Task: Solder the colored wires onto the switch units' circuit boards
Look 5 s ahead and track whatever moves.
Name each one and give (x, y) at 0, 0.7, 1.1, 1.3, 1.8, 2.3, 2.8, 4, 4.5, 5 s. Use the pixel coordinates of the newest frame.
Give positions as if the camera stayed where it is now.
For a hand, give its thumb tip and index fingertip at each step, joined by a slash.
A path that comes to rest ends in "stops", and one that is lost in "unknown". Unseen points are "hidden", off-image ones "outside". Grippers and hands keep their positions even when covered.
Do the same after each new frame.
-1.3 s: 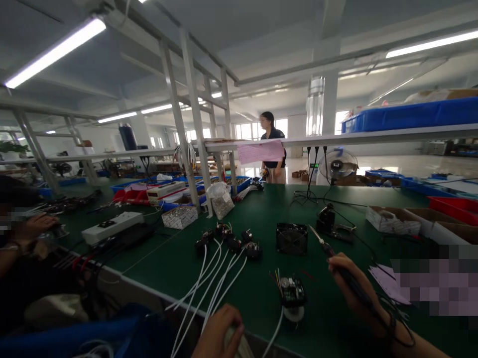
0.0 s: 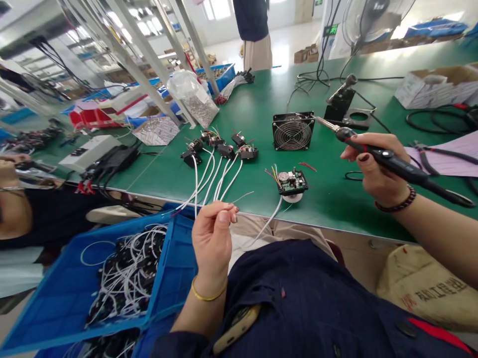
black and red soldering iron: (381, 156) (379, 152) (396, 142) (380, 148) (356, 155) (351, 157) stops
thin solder wire: (242, 197) (281, 210) (285, 199) (280, 196) (284, 186) stops
left hand: (227, 213)/(233, 210) (266, 218)/(270, 218) (270, 205)/(275, 203) (271, 202)/(274, 201) (277, 192)/(279, 191) stops
right hand: (357, 157)/(352, 142) (359, 157)/(351, 142) (390, 139)/(372, 139) (380, 142)/(369, 146) (355, 151)/(349, 154) (349, 154)/(342, 155) (348, 156)/(341, 154) (348, 156)/(344, 155) stops

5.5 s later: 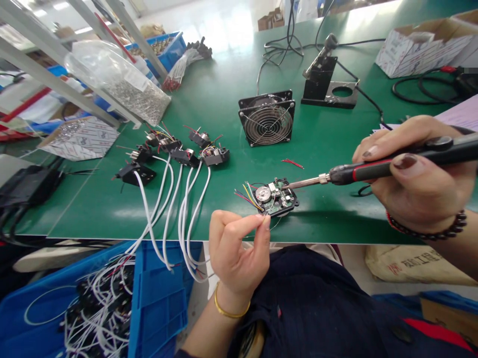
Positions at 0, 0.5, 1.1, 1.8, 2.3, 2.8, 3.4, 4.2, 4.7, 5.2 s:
black and red soldering iron: (387, 167) (383, 169) (383, 169) (383, 169) (412, 155) (410, 166) (399, 172) (399, 172) (415, 168) (407, 177)
thin solder wire: (272, 207) (274, 204) (275, 201) (276, 200) (272, 208) (280, 210) (282, 209) (282, 206) (279, 212) (281, 212)
left hand: (260, 216)/(264, 220) (263, 213)/(266, 217) (265, 210)/(268, 214) (265, 210)/(268, 214) (260, 217)/(264, 222) (266, 219)/(271, 224) (268, 216)/(272, 219) (270, 213)/(275, 218) (267, 221)/(271, 226) (268, 220)/(273, 225)
right hand: (383, 165)/(370, 162) (380, 167)/(366, 160) (382, 167)/(364, 161) (382, 167)/(364, 162) (416, 153)/(399, 146) (411, 162)/(389, 161) (397, 167)/(379, 168) (400, 167)/(380, 167) (422, 166)/(399, 161) (411, 172)/(385, 174)

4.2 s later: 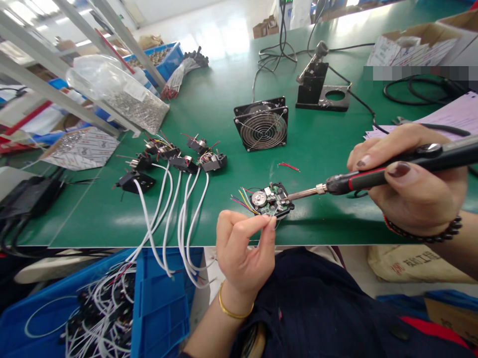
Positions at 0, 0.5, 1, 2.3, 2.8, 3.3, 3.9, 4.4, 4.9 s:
black and red soldering iron: (382, 176) (396, 172) (389, 181) (389, 182) (369, 163) (295, 188) (297, 188) (297, 185) (301, 181)
left hand: (267, 218)/(270, 222) (263, 225)/(267, 230) (265, 224)/(269, 229) (269, 220)/(272, 225) (247, 245)/(252, 253) (243, 197)/(252, 191) (250, 191)/(252, 193) (248, 194)/(254, 199) (253, 209)/(258, 210)
right hand: (381, 172)/(366, 171) (401, 171)/(383, 166) (391, 177)/(370, 178) (393, 177)/(374, 177) (343, 178)/(342, 164) (278, 222)/(269, 188) (281, 225)/(273, 188) (283, 222)/(275, 186) (286, 215)/(279, 186)

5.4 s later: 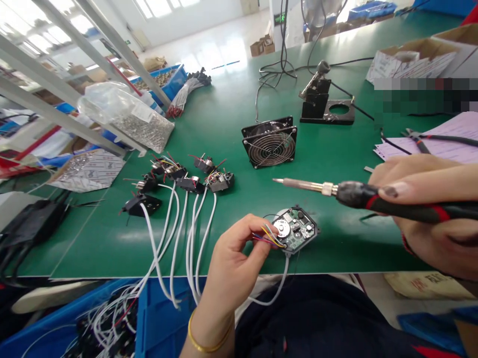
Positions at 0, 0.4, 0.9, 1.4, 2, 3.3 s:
black and red soldering iron: (400, 206) (389, 253) (384, 252) (389, 193) (316, 214) (315, 214)
left hand: (271, 234)/(277, 238) (268, 235)/(277, 239) (269, 236)/(277, 240) (268, 235)/(277, 240) (257, 224)/(262, 223) (285, 215)/(278, 221)
right hand: (430, 233)/(375, 204) (421, 273)/(374, 262) (396, 262)/(361, 257) (429, 216)/(386, 190) (303, 252)/(293, 221) (303, 254)/(293, 225)

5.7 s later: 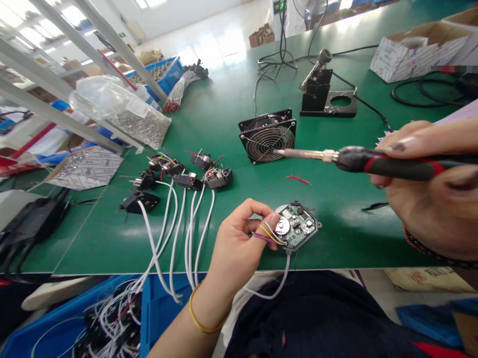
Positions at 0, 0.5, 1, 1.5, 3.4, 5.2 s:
black and red soldering iron: (400, 166) (316, 212) (317, 217) (317, 217) (371, 216) hidden
left hand: (288, 215)/(272, 225) (282, 212)/(268, 215) (272, 234)/(273, 241) (270, 250)/(277, 255) (265, 237)/(271, 240) (242, 289)/(248, 291)
right hand: (431, 179)/(401, 158) (301, 250)/(295, 223) (299, 250)/(293, 224) (299, 253)/(293, 224) (327, 231)/(325, 226) unknown

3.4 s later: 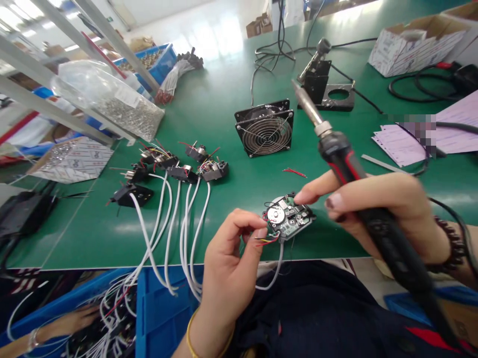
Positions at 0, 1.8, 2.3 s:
black and red soldering iron: (366, 204) hidden (402, 175)
left hand: (261, 228)/(266, 231) (237, 279)/(243, 281) (177, 254)/(200, 246)

